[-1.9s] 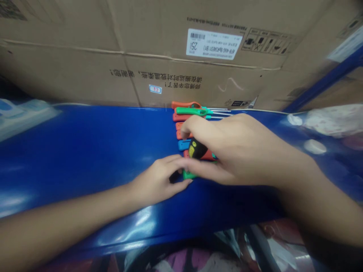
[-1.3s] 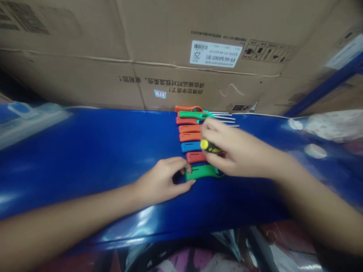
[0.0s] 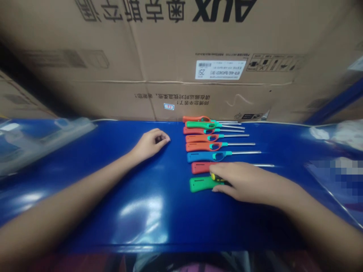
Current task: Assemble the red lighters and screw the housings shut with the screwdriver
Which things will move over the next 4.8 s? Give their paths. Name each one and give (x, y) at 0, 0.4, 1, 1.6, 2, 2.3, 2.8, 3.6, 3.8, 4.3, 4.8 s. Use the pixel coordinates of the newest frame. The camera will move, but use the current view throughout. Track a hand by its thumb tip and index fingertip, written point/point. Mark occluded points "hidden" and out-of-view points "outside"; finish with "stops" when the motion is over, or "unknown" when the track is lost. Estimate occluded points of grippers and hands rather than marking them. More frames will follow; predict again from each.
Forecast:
black and yellow screwdriver: (217, 178) (217, 177) (220, 168) (219, 133) (204, 139) (204, 141) (198, 144) (200, 142) (201, 141) (208, 146) (203, 145)
left hand: (169, 139)/(168, 141) (167, 141)/(167, 139) (171, 145)/(173, 140) (196, 170)/(202, 161) (197, 173)/(200, 165) (198, 175)/(200, 163) (198, 175)/(200, 167) stops
right hand: (216, 188)/(218, 184) (214, 188)/(215, 184) (214, 174)/(220, 176) (206, 132)/(205, 118) (190, 140)/(194, 137) (190, 142)/(195, 140) (192, 147)/(192, 141) (196, 150)/(201, 142) (199, 146)/(200, 139) (200, 148)/(207, 147) (197, 149)/(202, 146)

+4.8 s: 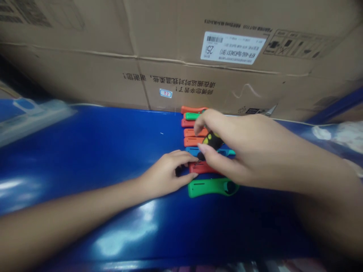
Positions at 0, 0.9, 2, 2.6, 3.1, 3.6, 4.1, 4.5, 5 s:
right hand: (203, 148)/(208, 144) (201, 145)/(202, 133) (201, 142)/(200, 129) (203, 144)/(203, 135) (204, 146)/(205, 132) (205, 147)/(200, 132) (209, 145)/(201, 131) (206, 142)/(201, 127) (205, 146)/(201, 132)

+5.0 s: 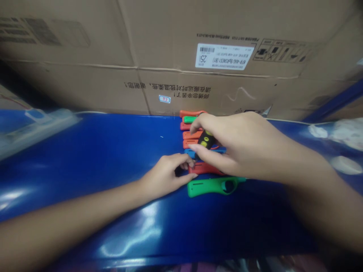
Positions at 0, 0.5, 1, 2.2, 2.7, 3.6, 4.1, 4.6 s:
black and yellow screwdriver: (206, 141) (208, 142) (205, 140) (208, 163) stops
left hand: (195, 175)/(194, 170) (196, 175)/(194, 170) (196, 175)/(194, 170) (195, 170)/(191, 169) (180, 144)/(176, 148) (163, 137)/(163, 137) (159, 133)/(157, 133) (190, 159)/(194, 150)
right hand: (200, 147)/(197, 134) (199, 146)/(200, 134) (199, 149)/(194, 130) (211, 167)/(211, 169) stops

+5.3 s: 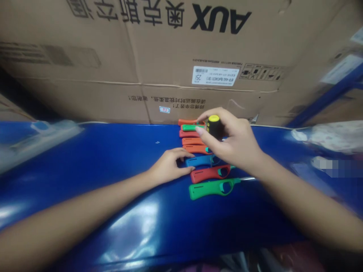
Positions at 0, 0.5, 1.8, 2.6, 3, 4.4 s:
black and yellow screwdriver: (214, 128) (197, 136) (195, 138) (196, 136) (195, 136) (198, 135)
right hand: (199, 131)/(200, 124) (186, 136)/(189, 133) (184, 139)/(191, 136) (190, 136)/(194, 133) (191, 139)/(189, 133) (191, 141)/(192, 135)

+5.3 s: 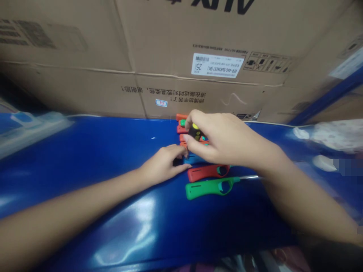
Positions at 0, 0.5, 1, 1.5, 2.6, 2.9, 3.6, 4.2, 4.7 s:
right hand: (187, 137)/(193, 133) (189, 134)/(186, 127) (190, 131)/(192, 128) (190, 134)/(190, 126) (190, 135)/(191, 121) (189, 134)/(190, 123) (193, 135)/(189, 121) (195, 132)/(187, 123) (195, 138)/(189, 128)

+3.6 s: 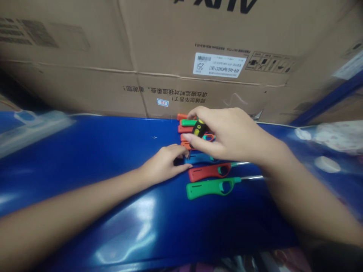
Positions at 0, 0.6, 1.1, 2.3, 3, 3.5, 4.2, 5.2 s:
black and yellow screwdriver: (199, 129) (201, 131) (201, 131) (203, 152) (201, 155) stops
left hand: (191, 166)/(188, 160) (191, 166)/(188, 161) (191, 166)/(188, 161) (187, 159)/(185, 157) (189, 157)/(184, 157) (190, 157)/(184, 157) (191, 156)/(183, 156) (153, 131)/(150, 134)
right hand: (194, 135)/(190, 121) (197, 132)/(189, 122) (196, 137)/(190, 128) (208, 160)/(211, 162) (210, 161)/(212, 165) stops

